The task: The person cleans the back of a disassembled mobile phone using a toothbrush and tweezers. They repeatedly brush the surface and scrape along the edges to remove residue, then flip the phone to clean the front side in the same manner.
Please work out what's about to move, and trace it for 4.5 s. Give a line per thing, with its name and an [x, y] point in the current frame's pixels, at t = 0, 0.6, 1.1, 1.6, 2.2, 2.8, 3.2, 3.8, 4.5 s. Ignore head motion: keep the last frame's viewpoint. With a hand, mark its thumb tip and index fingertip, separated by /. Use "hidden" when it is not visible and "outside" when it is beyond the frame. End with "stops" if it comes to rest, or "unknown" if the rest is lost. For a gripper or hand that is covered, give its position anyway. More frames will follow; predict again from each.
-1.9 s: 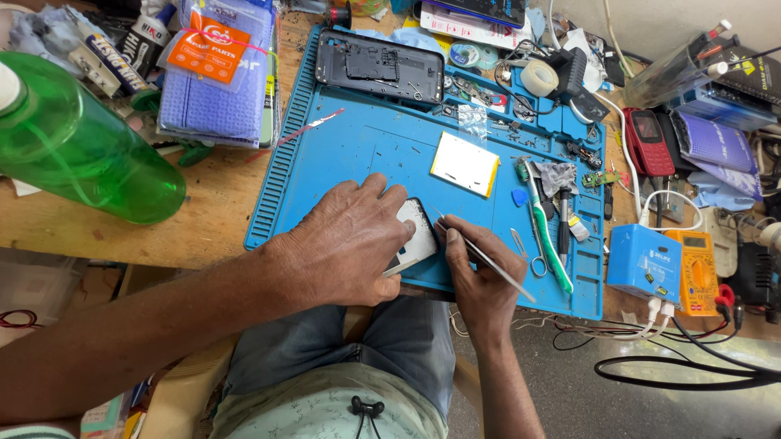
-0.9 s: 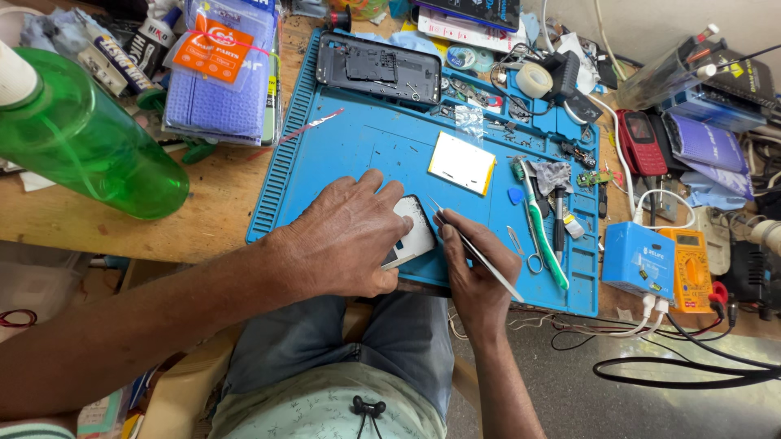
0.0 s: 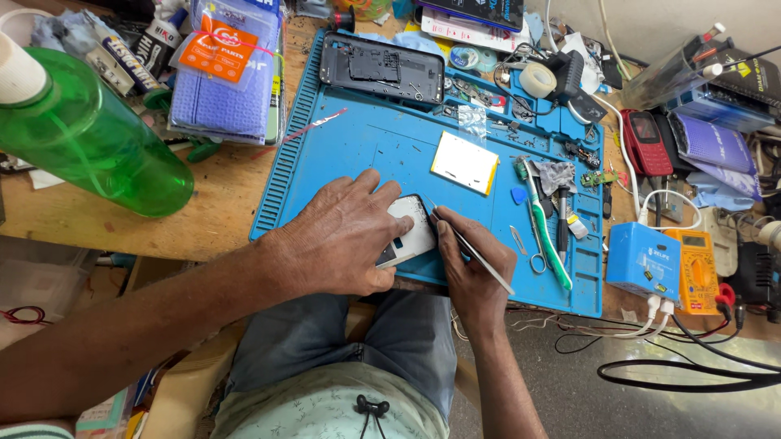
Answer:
phone frame with silver and black plate: [386, 240] [386, 242] [392, 248] [388, 247] [408, 249] [436, 237] [432, 235] [429, 232] [427, 230]
thin metal scraping tool: [472, 251] [482, 227] [484, 213] [477, 214] [450, 308] [522, 233] [465, 236] [453, 246] [452, 239]
left hand: [382, 275]/[398, 228] [385, 277]/[403, 227] [399, 286]/[404, 231] [395, 281]/[402, 229] [399, 277]/[394, 220] [361, 234]/[387, 157] [373, 233]/[418, 165] [371, 230]/[413, 166] [376, 229]/[414, 171]
right hand: [441, 226]/[442, 208] [442, 208]/[440, 196] [432, 200]/[435, 193] [428, 204]/[430, 195] [430, 273]/[443, 257] [491, 208]/[470, 182] [417, 231]/[416, 212] [403, 230]/[399, 214] [401, 226]/[397, 214]

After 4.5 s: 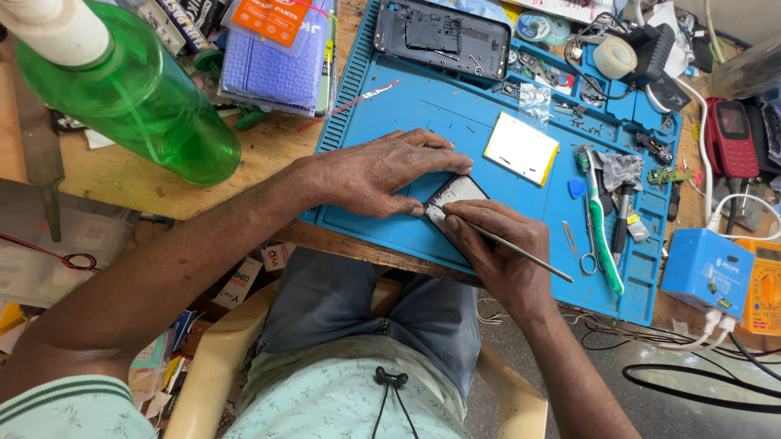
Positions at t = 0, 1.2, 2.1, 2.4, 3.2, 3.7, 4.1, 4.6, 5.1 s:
thin metal scraping tool: [506, 244] [490, 173] [481, 174] [455, 195] [464, 201] [517, 181] [517, 238] [499, 253] [477, 272]
right hand: [451, 223]/[447, 210] [441, 191]/[443, 183] [434, 189]/[441, 178] [427, 202]/[430, 192] [445, 198]/[443, 191] [459, 186]/[458, 176] [462, 221]/[461, 207] [451, 231]/[449, 215] [443, 237]/[441, 226]

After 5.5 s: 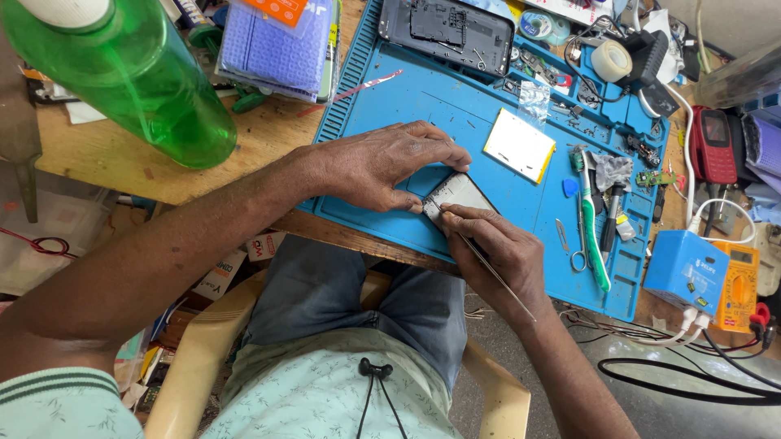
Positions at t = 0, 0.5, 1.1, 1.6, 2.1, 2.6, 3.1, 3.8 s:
thin metal scraping tool: [486, 263] [484, 267] [509, 252] [514, 254] [503, 255] [495, 261] [492, 264] [650, 257]
left hand: [416, 217]/[465, 165] [415, 218]/[466, 166] [416, 215]/[469, 159] [421, 238]/[433, 212] [421, 229]/[454, 154] [415, 213]/[463, 163] [413, 211]/[459, 164] [415, 206]/[464, 150]
right hand: [447, 232]/[447, 219] [444, 232]/[445, 226] [462, 217]/[464, 207] [467, 217]/[469, 208] [460, 220]/[461, 210] [449, 230]/[450, 217] [445, 237]/[446, 225] [570, 215]/[563, 223]

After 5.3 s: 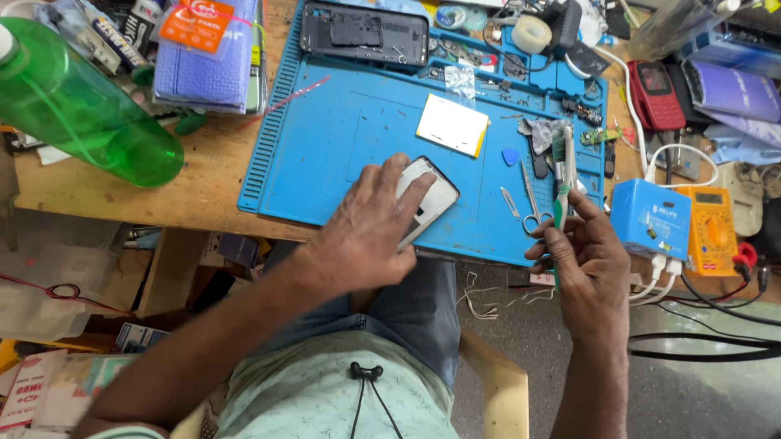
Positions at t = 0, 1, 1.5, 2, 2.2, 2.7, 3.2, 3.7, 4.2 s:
phone frame with silver and black plate: [404, 217] [361, 207] [359, 208] [356, 205] [361, 208] [360, 212] [360, 209] [362, 202] [356, 196]
thin metal scraping tool: [572, 178] [561, 197] stops
green and white toothbrush: [560, 205] [433, 216] [429, 218] [431, 213] [437, 227] [437, 232] [446, 247] [438, 217] [433, 200]
left hand: [402, 249]/[424, 174] [348, 241]/[376, 200] [358, 243]/[379, 198] [369, 242]/[373, 196] [382, 261]/[375, 203] [379, 264]/[377, 206] [362, 249]/[385, 196] stops
right hand: [551, 234]/[569, 193] [446, 247]/[418, 196] [438, 242]/[409, 190] [443, 242]/[421, 191] [443, 244]/[411, 186] [442, 249]/[413, 193] [443, 257]/[415, 198] [439, 261]/[423, 200] [435, 237]/[417, 189]

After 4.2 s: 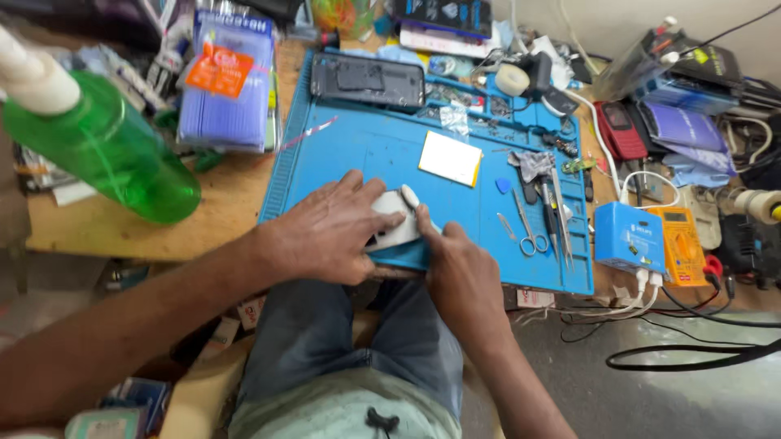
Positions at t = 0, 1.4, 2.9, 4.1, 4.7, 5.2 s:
phone frame with silver and black plate: [373, 227] [384, 213] [366, 219] stops
thin metal scraping tool: [561, 212] [603, 214] [441, 210] [436, 219] [435, 218] [445, 215]
green and white toothbrush: [436, 230] [531, 202] stops
left hand: [381, 277]/[399, 229] [379, 267]/[386, 237] [368, 256]/[387, 201] [369, 255]/[388, 202] [371, 254]/[390, 201] [369, 250]/[382, 206]
right hand: [445, 261]/[427, 219] [586, 236]/[600, 207] [418, 213]/[418, 200] [415, 215]/[414, 203] [416, 215]/[415, 202] [424, 211]/[424, 199]

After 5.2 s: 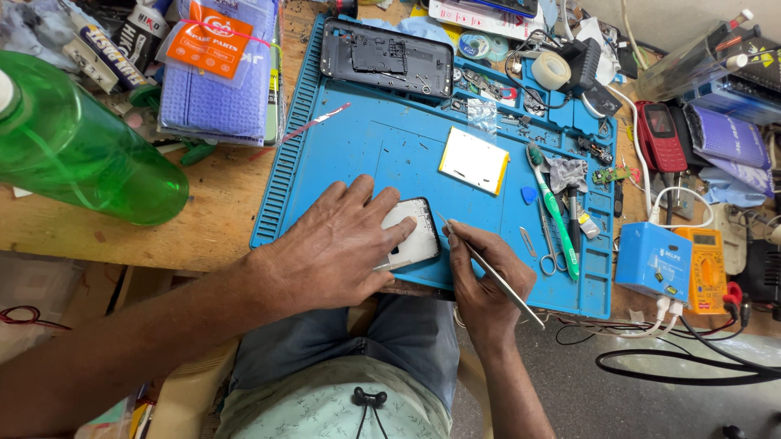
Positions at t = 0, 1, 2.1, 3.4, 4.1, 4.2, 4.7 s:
thin metal scraping tool: [494, 276] [479, 278] [486, 229] [482, 213] [470, 203] [496, 205] [493, 259]
left hand: [383, 278]/[403, 226] [385, 277]/[388, 232] [385, 278]/[390, 238] [389, 274]/[385, 239] [387, 271]/[387, 235] [385, 270]/[387, 234] [379, 269]/[374, 235]
right hand: [452, 237]/[454, 223] [440, 243]/[444, 225] [439, 216]/[442, 204] [437, 203]/[437, 199] [435, 206]/[435, 198] [440, 204]/[438, 195] [448, 230]/[442, 215]

